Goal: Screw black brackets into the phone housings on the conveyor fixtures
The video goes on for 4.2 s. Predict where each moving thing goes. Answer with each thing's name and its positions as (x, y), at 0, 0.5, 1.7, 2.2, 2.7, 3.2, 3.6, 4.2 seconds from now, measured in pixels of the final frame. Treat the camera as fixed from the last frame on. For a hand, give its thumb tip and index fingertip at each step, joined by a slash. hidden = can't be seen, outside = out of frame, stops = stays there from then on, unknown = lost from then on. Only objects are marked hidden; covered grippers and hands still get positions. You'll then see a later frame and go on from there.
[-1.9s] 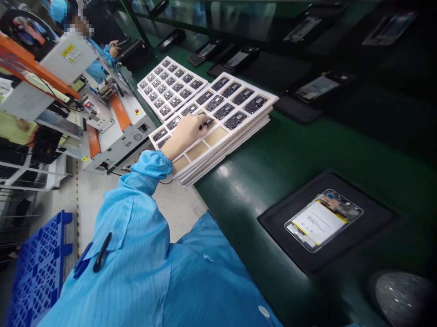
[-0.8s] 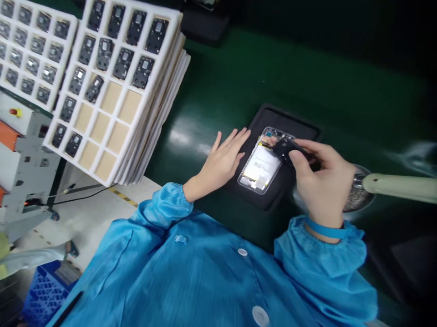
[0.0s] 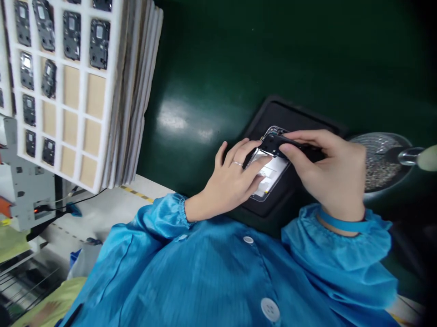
black plastic bracket: (274, 144) (279, 141) (283, 139) (285, 139) (287, 137) (287, 136) (288, 139) (280, 140)
left hand: (259, 177)/(267, 161) (267, 178)/(270, 154) (280, 190)/(277, 150) (281, 189)/(276, 147) (272, 183)/(270, 148) (279, 188)/(278, 149) (284, 192)/(277, 148) (265, 146)/(280, 133)
right hand: (282, 146)/(284, 137) (288, 147)/(292, 136) (292, 146)/(297, 135) (292, 145)/(300, 132) (294, 143)/(298, 131) (295, 142)/(300, 130) (295, 142)/(300, 129) (287, 154)/(290, 137)

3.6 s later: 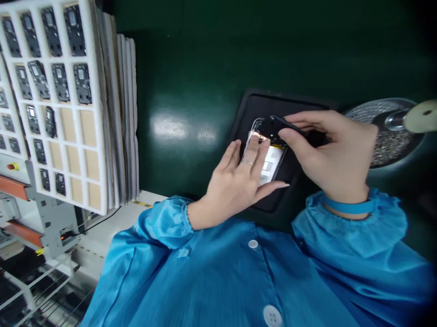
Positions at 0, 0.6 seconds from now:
left hand: (284, 184)/(266, 141) (255, 141)/(267, 125)
right hand: (283, 132)/(285, 118) (278, 146)/(277, 128)

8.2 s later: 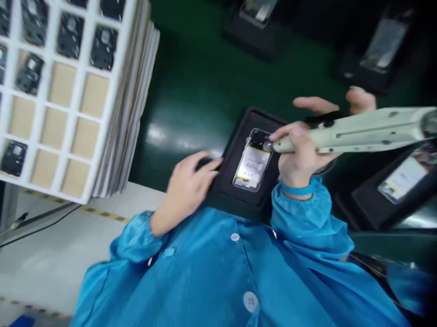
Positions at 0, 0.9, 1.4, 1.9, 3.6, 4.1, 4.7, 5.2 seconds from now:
black plastic bracket: (259, 140) (245, 126) (272, 3) stops
black plastic bracket: (29, 73) (29, 73) (29, 73) (29, 73) (29, 73) (25, 88) (127, 110) (270, 123)
black fixture tray: (251, 163) (234, 147) (265, 31) stops
phone housing with battery: (253, 161) (232, 145) (267, 26) stops
black fixture tray: (254, 25) (254, 25) (254, 25) hidden (263, 152) stops
phone housing with battery: (258, 9) (258, 9) (258, 9) hidden (257, 147) stops
pale green electric screwdriver: hidden (341, 155) (322, 154) (320, 151) hidden hidden (353, 148) (353, 148)
left hand: (212, 175)/(218, 165) (217, 143)/(210, 141) outside unknown

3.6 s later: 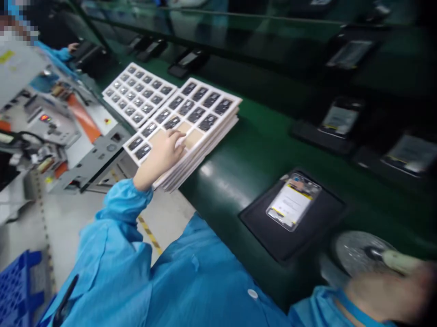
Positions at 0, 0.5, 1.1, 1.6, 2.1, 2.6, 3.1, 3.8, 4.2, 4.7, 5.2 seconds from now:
black plastic bracket: (172, 123) (173, 124) (217, 152) (308, 193) (312, 200) (298, 194) (293, 199) (301, 196) (302, 195) (304, 195) (306, 195)
left hand: (184, 147)/(189, 139) (174, 131)/(175, 126) (207, 151)/(214, 148) (266, 198)/(279, 180) (261, 218)/(270, 203) (282, 223)/(283, 206) (279, 217)/(283, 211) (287, 225)/(291, 207) (291, 226)/(291, 204) (292, 225)/(292, 202) (294, 231)/(297, 203)

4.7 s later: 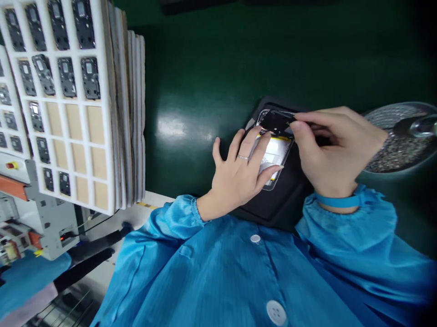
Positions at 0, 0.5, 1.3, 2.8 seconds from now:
black plastic bracket: (277, 123) (280, 120) (278, 120) (288, 122)
left hand: (278, 167)/(268, 136) (283, 172)/(274, 134) (261, 125)/(273, 111) (272, 126)/(282, 115)
right hand: (294, 127)/(292, 118) (297, 122)/(296, 114) (296, 116)/(291, 110) (294, 146)/(293, 131)

